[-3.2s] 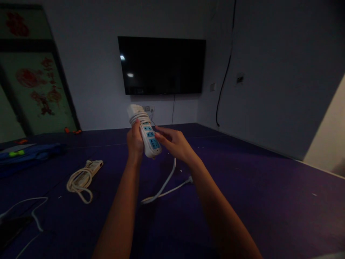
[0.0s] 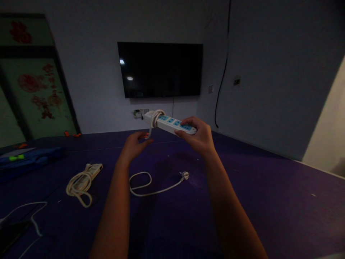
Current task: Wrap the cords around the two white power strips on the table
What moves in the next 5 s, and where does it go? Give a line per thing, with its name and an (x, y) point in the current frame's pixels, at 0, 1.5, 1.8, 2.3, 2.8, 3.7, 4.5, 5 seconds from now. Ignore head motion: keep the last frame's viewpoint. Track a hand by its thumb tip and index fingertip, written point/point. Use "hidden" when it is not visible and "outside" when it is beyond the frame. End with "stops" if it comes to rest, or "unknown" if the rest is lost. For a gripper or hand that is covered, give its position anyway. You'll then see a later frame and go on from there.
white power strip with blue sockets and cord: (169, 124) (165, 137) (164, 132) (170, 128) (169, 131) (182, 149) (198, 165) (203, 167)
left hand: (153, 140)/(149, 137) (136, 129)/(135, 137) (131, 135)/(133, 137) (153, 138)/(148, 133) (136, 129)/(138, 136) (120, 132)/(124, 137) (158, 155)/(155, 160) (154, 159)/(150, 163)
right hand: (177, 131)/(180, 126) (174, 141)/(174, 134) (176, 136)/(177, 132) (177, 134)/(179, 128) (177, 138)/(177, 131) (195, 157)/(188, 146) (210, 166)/(204, 161) (183, 168)/(177, 161)

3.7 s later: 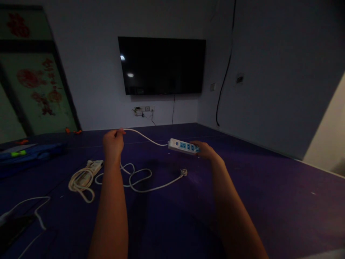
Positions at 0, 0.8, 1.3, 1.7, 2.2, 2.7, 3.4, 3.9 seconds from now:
white power strip with blue sockets and cord: (184, 147) (199, 163) (205, 165) (206, 165) (205, 164) (206, 164) (207, 162) (207, 157)
left hand: (122, 129)/(125, 134) (160, 153)/(157, 158) (156, 156)/(152, 160) (151, 159)/(146, 162) (151, 159)/(146, 162) (152, 158)/(146, 162) (143, 155)/(144, 154) (118, 136)/(116, 146)
right hand: (197, 155)/(190, 144) (211, 164)/(205, 159) (184, 166)/(179, 159) (183, 181)/(178, 174) (173, 184)/(168, 174) (165, 175)/(166, 174) (193, 137)/(198, 141) (216, 134)/(220, 138)

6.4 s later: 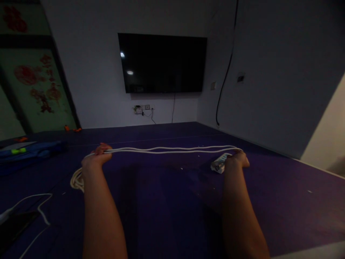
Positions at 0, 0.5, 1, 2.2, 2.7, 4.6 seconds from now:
white power strip with blue sockets and cord: (222, 162) (225, 160) (224, 159) (199, 159) (205, 157) (206, 155)
right hand: (234, 150)/(239, 152) (208, 143)/(209, 142) (199, 146)/(201, 147) (173, 133)/(170, 131) (204, 122)/(203, 120) (177, 150)/(177, 151)

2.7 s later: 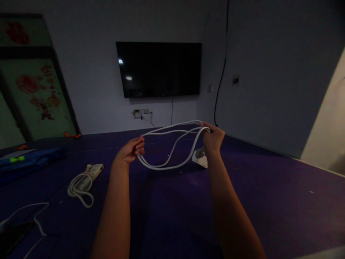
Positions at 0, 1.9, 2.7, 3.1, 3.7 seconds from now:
left hand: (144, 136)/(143, 142) (139, 140)/(138, 141) (166, 149)/(164, 147) (161, 155)/(157, 151) (147, 137)/(147, 141)
right hand: (200, 125)/(199, 123) (175, 153)/(176, 154) (170, 148)/(168, 152) (170, 143)/(171, 148) (177, 140)/(177, 146)

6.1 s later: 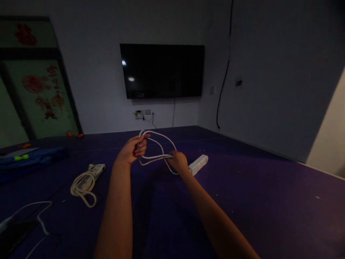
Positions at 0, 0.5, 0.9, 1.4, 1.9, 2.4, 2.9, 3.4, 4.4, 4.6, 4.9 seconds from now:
white power strip with blue sockets and cord: (198, 165) (198, 164) (196, 163) (190, 162) (196, 168) (196, 167) (196, 167) (194, 167) (195, 167) (195, 169) (193, 169)
left hand: (145, 138)/(149, 137) (103, 132)/(105, 134) (77, 126)/(90, 131) (139, 147)/(128, 152) (148, 173)/(147, 174) (154, 160)/(154, 152) (174, 188)/(173, 180) (177, 187)/(176, 178) (193, 216)/(184, 184) (182, 198)/(169, 176) (167, 186)/(160, 168)
right hand: (167, 158)/(170, 155) (167, 157)/(169, 160) (165, 164)/(165, 164) (162, 181)/(165, 180) (175, 184)/(169, 167) (168, 186)/(170, 186) (176, 170)/(171, 173) (176, 168)/(171, 173) (179, 170)/(174, 171) (175, 175)/(171, 177) (173, 183)/(168, 178)

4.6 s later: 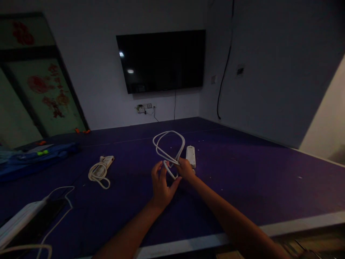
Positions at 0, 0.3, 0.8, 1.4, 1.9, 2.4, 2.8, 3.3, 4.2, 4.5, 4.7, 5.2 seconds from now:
left hand: (178, 179)/(167, 162) (167, 170)/(161, 156) (162, 169)/(163, 159) (166, 171)/(167, 158) (167, 175)/(170, 164) (174, 178)/(165, 163) (177, 170)/(169, 169) (156, 141)/(156, 148) unknown
right hand: (174, 163)/(171, 164) (173, 169)/(169, 165) (171, 173)/(164, 170) (168, 179)/(164, 166) (168, 171)/(166, 168) (170, 167)/(170, 169) (171, 168)/(171, 168) (175, 159)/(174, 165) (167, 167)/(171, 174) (168, 170)/(172, 174) (166, 179)/(170, 174) (179, 167)/(185, 156)

